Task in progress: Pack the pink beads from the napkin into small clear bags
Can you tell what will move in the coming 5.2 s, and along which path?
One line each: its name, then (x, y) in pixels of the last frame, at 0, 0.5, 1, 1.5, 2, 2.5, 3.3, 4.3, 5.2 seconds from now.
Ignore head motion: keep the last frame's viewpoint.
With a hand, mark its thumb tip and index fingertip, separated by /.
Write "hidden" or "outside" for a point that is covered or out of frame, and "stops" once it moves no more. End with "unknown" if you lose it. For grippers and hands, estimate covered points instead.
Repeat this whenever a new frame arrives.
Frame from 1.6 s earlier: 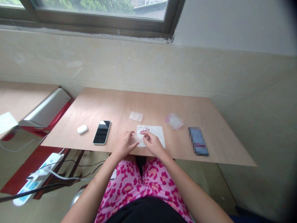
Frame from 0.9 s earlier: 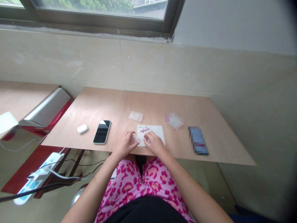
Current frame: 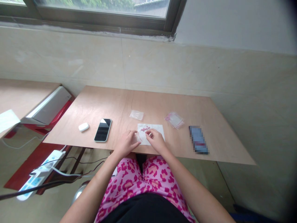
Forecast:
small clear plastic bag: (137, 138) (135, 136) (133, 141) (135, 147) (136, 148) (139, 145) (139, 142) (137, 138) (137, 140)
left hand: (140, 142)/(138, 133) (140, 139)/(137, 132) (138, 136)/(132, 133) (141, 140)/(137, 136) (143, 143)/(140, 138) (139, 136)/(137, 137) (138, 135)/(136, 137) (139, 141)/(139, 132) (143, 146)/(140, 134)
right hand: (148, 135)/(145, 134) (149, 134)/(148, 133) (149, 140)/(149, 141) (148, 132)/(147, 133) (142, 139)/(141, 142) (143, 138)/(144, 140) (143, 138)/(144, 140) (147, 136)/(144, 131) (146, 137)/(144, 138)

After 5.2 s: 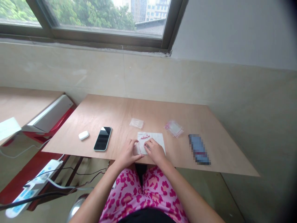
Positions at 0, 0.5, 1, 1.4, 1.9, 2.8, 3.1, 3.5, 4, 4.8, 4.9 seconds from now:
left hand: (143, 156)/(140, 143) (142, 152)/(138, 142) (142, 151)/(138, 142) (136, 141)/(135, 143) (141, 146)/(139, 147) stops

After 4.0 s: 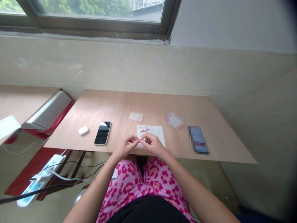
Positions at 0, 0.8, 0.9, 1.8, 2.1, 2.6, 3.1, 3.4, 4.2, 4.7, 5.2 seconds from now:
small clear plastic bag: (140, 144) (140, 144) (140, 144) (140, 144) (139, 143) (138, 140) (138, 152) (143, 139) (174, 119) stops
left hand: (140, 141)/(139, 142) (140, 140)/(140, 142) (140, 140)/(140, 142) (140, 141)/(140, 142) (139, 139)/(138, 142) (135, 135)/(135, 137) (140, 139)/(140, 138) (142, 142)/(140, 134) (141, 141)/(140, 137) (136, 135)/(136, 132) (139, 122)/(144, 114)
right hand: (141, 141)/(141, 141) (141, 141)/(142, 141) (142, 140)/(142, 141) (141, 140)/(142, 142) (141, 139)/(144, 142) (143, 136)/(144, 139) (141, 141)/(143, 145) (146, 136)/(147, 139) (178, 116)/(178, 118) (185, 121)/(187, 118) (161, 134)/(160, 134)

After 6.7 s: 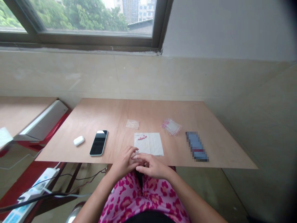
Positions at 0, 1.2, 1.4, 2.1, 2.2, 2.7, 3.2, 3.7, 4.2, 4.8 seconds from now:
small clear plastic bag: (135, 155) (135, 153) (135, 153) (131, 150) (131, 150) (134, 148) (131, 148) (132, 147) (133, 147) (134, 146)
left hand: (139, 162)/(139, 152) (139, 160)/(136, 148) (138, 158)/(135, 149) (135, 155)/(134, 145) (135, 155)/(134, 145) (137, 153)/(136, 144) (135, 151)/(133, 142) (136, 149)/(133, 141) stops
right hand: (138, 170)/(132, 164) (139, 157)/(140, 159) (142, 154)/(140, 155) (148, 141)/(147, 139) (148, 141)/(146, 139) (147, 139)/(146, 140) (144, 140)/(142, 140) (147, 141)/(145, 140) (143, 139)/(142, 140) (146, 142)/(143, 139)

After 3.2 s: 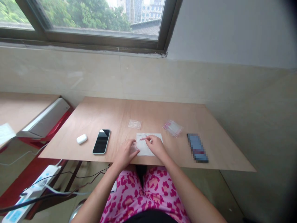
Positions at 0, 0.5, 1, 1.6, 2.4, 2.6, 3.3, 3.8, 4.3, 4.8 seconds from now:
right hand: (146, 140)/(144, 140) (149, 141)/(147, 140) (146, 139)/(145, 140) (149, 142)/(146, 139) (142, 140)/(140, 141) (146, 140)/(143, 138) (143, 144)/(142, 144) (145, 138)/(144, 139) (149, 140)/(147, 139) (149, 142)/(150, 143)

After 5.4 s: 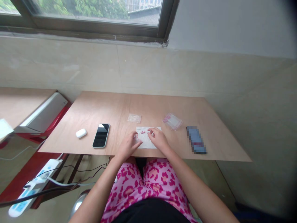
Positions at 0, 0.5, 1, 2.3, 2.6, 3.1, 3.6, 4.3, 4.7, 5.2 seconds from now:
small clear plastic bag: (137, 138) (131, 137) (127, 135) (136, 134) (136, 136) (136, 136) (137, 136) (137, 137) (138, 136) (142, 134)
left hand: (141, 142)/(139, 134) (131, 129)/(134, 128) (123, 127)/(133, 128) (139, 138)/(136, 131) (140, 140)/(136, 132) (140, 140)/(136, 132) (140, 140)/(137, 132) (141, 141)/(138, 133) (139, 139)/(133, 127) (139, 140)/(137, 133)
right hand: (148, 133)/(147, 131) (148, 135)/(146, 132) (147, 135)/(146, 135) (146, 130)/(145, 132) (141, 134)/(139, 134) (146, 135)/(143, 133) (146, 135)/(144, 133) (142, 136)/(140, 136) (144, 139)/(141, 139) (150, 135)/(145, 135)

